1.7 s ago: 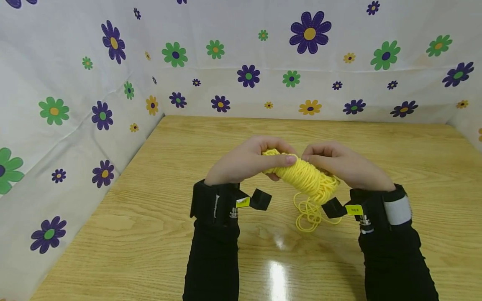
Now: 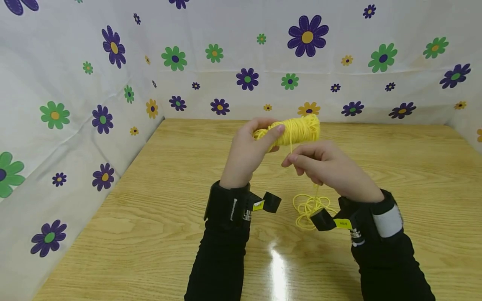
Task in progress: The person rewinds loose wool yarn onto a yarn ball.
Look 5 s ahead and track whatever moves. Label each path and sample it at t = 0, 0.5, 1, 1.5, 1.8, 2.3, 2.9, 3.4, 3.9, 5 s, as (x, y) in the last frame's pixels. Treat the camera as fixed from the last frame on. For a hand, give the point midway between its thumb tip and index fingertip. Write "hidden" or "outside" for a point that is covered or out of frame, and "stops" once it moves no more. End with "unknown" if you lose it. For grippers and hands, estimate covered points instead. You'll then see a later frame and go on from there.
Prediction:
yellow yarn ball: (290, 131) (293, 127) (301, 135) (305, 160) (308, 172) (304, 174) (292, 155) (287, 136) (285, 126) (308, 162)
left hand: (272, 126) (272, 123) (276, 129) (284, 147) (288, 157) (288, 160) (279, 143) (269, 128) (263, 123) (286, 148)
right hand: (278, 161) (274, 167) (278, 166) (293, 164) (293, 163) (300, 156) (300, 152) (289, 158) (281, 166) unknown

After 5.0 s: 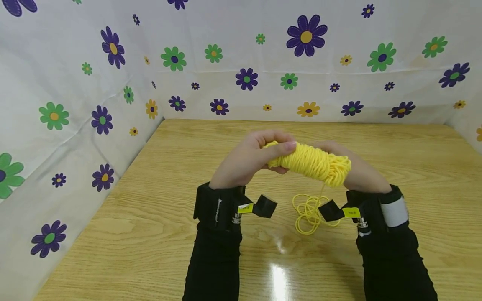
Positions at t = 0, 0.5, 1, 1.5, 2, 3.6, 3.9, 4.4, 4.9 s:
yellow yarn ball: (307, 161) (305, 175) (301, 172) (295, 163) (286, 143) (306, 158) (308, 173) (302, 175) (297, 168)
left hand: (285, 148) (287, 160) (288, 157) (282, 151) (270, 135) (281, 145) (286, 157) (285, 161) (282, 155)

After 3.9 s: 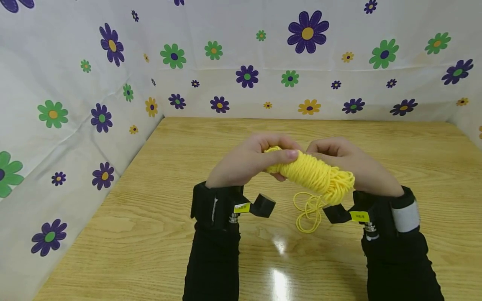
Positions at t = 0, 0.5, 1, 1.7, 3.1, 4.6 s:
yellow yarn ball: (310, 171) (303, 173) (298, 167) (288, 144) (303, 144) (292, 160)
left hand: (287, 155) (286, 159) (283, 154) (272, 135) (277, 134) (278, 148)
right hand: (294, 162) (300, 158) (302, 153) (297, 151) (284, 158) (303, 148)

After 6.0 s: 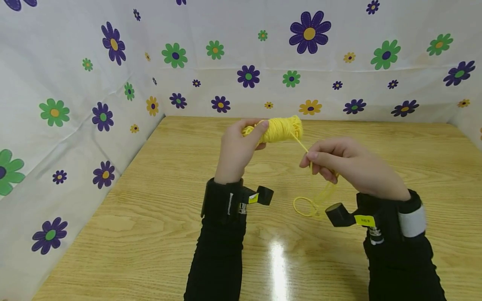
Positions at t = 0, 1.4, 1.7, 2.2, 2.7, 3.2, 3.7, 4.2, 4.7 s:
yellow yarn ball: (275, 130) (305, 157) (306, 170) (299, 173) (293, 165) (287, 153) (283, 135) (290, 127) (300, 132)
left hand: (256, 124) (280, 142) (286, 153) (284, 158) (279, 153) (271, 141) (266, 127) (268, 122) (275, 125)

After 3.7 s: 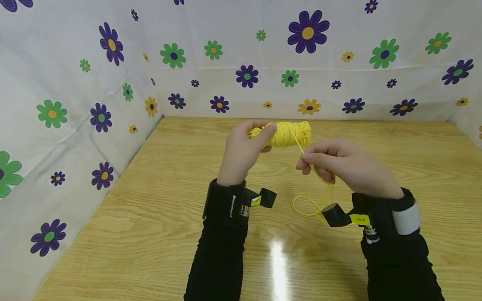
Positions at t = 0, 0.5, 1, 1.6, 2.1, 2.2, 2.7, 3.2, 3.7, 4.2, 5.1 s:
yellow yarn ball: (282, 135) (289, 127) (299, 132) (301, 159) (298, 171) (297, 171) (294, 169) (287, 161) (284, 153) (275, 134) (269, 116)
left hand: (265, 127) (266, 122) (274, 125) (278, 145) (278, 156) (277, 156) (276, 156) (273, 150) (269, 142) (257, 126) (248, 115)
right hand: (291, 161) (282, 167) (281, 166) (291, 163) (294, 162) (294, 160) (301, 153) (303, 149) (301, 150) (296, 152) (284, 177)

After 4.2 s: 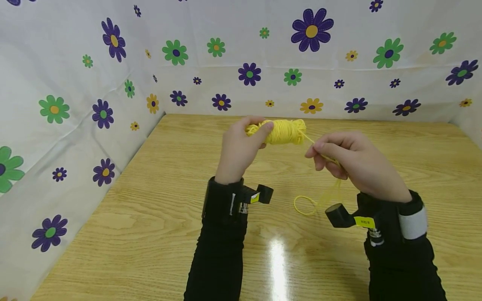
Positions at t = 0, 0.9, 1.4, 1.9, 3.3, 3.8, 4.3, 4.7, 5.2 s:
yellow yarn ball: (278, 132) (272, 115) (294, 131) (303, 161) (289, 161) (285, 147) (281, 128) (279, 116) (297, 129)
left hand: (260, 124) (251, 113) (266, 123) (280, 145) (276, 149) (268, 135) (261, 121) (256, 113) (267, 121)
right hand: (300, 151) (287, 175) (286, 173) (293, 167) (301, 157) (298, 158) (292, 161) (288, 165) (287, 161)

